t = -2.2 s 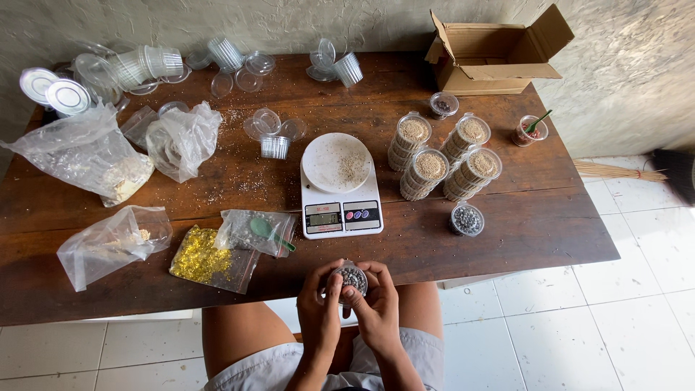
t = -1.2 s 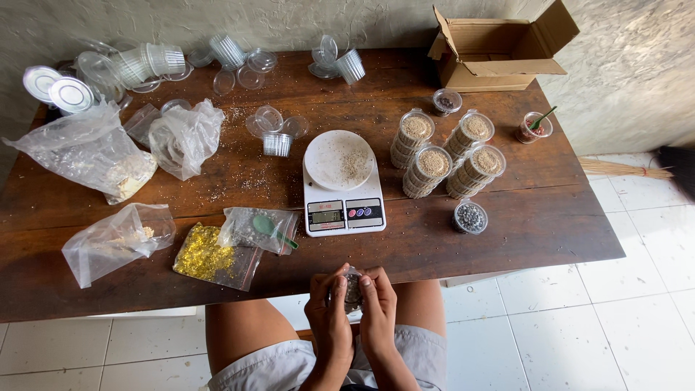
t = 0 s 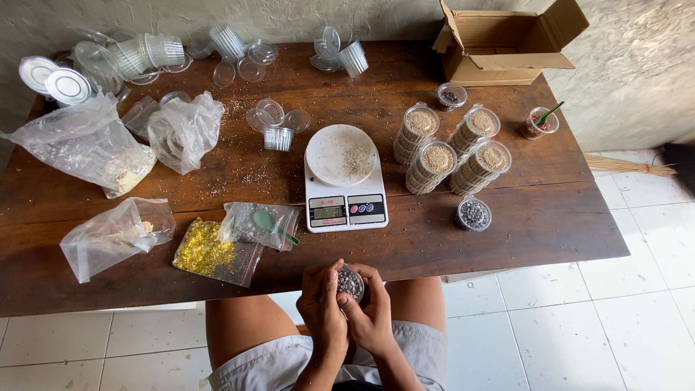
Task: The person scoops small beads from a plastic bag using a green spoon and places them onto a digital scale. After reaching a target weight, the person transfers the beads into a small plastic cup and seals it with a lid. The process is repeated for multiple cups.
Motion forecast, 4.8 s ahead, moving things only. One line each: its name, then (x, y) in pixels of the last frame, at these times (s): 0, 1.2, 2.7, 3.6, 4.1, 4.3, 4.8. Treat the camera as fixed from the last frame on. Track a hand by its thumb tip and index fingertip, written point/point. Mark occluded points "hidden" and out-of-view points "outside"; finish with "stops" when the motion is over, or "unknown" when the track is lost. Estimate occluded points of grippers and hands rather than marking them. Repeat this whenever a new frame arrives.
left hand: (330, 273)/(341, 264) (335, 262)/(351, 262) (330, 261)/(351, 249) (336, 270)/(360, 257) (338, 277)/(358, 255) (336, 282)/(354, 263) (336, 275)/(356, 260)
right hand: (342, 295)/(348, 271) (355, 286)/(357, 301) (346, 304)/(358, 271) (346, 301)/(359, 286) (349, 300)/(366, 288) stops

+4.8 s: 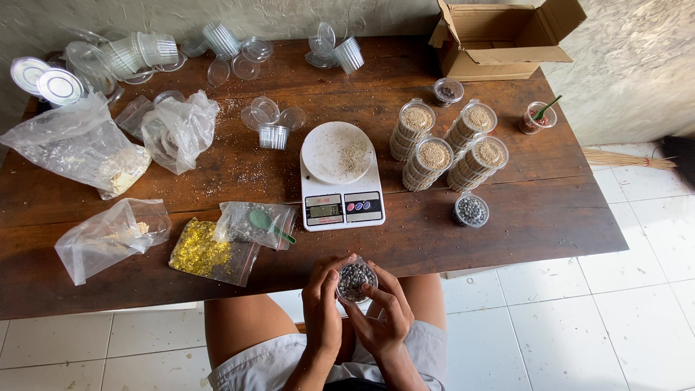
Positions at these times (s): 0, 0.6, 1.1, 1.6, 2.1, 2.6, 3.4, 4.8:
left hand: (333, 273)/(354, 258) (351, 280)/(349, 251) (339, 279)/(350, 255) (346, 277)/(363, 259) (344, 272)/(360, 256) (337, 269)/(357, 253) (352, 276)/(359, 248) (341, 285)/(332, 256)
right hand: (345, 297)/(366, 289) (357, 301)/(373, 268) (368, 287)/(363, 267) (377, 277)/(368, 271) (373, 278)/(365, 268) (369, 282)/(365, 260) (358, 290)/(353, 257) (359, 289)/(361, 255)

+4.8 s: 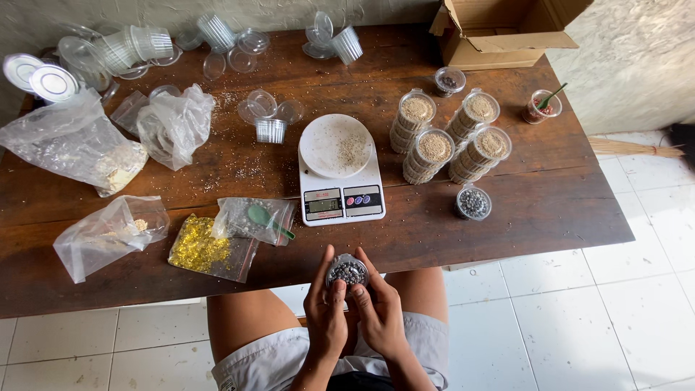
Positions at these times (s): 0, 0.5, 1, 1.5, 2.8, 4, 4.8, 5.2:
small lidded plastic cup of dark silver beads: (347, 275) (358, 276) (350, 271) (354, 267) (348, 276) (346, 281) (351, 295) (357, 288)
left hand: (338, 281)/(329, 252) (354, 284)/(346, 254) (348, 278)/(341, 250) (348, 282)/(338, 277) (337, 274)/(327, 278) (339, 267)/(333, 272) (351, 274)/(340, 264) (340, 290)/(340, 301)
right hand: (356, 285)/(358, 250) (377, 274)/(365, 257) (358, 286)/(361, 252) (354, 286)/(364, 246) (365, 279)/(366, 284) (364, 278)/(369, 296) (369, 281)/(370, 299) (379, 274)/(376, 293)

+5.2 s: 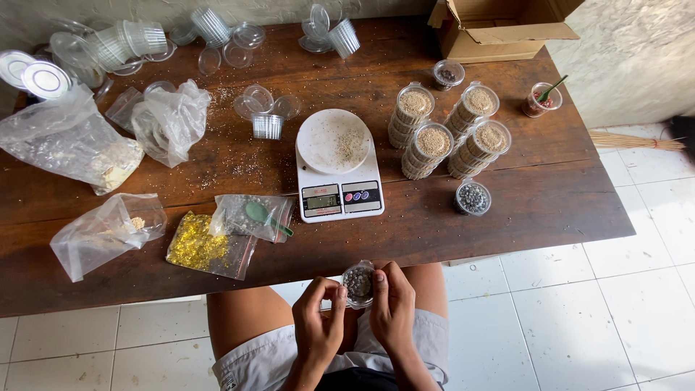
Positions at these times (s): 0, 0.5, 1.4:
left hand: (341, 288)/(341, 298) (345, 290)/(345, 308) (340, 283)/(351, 269)

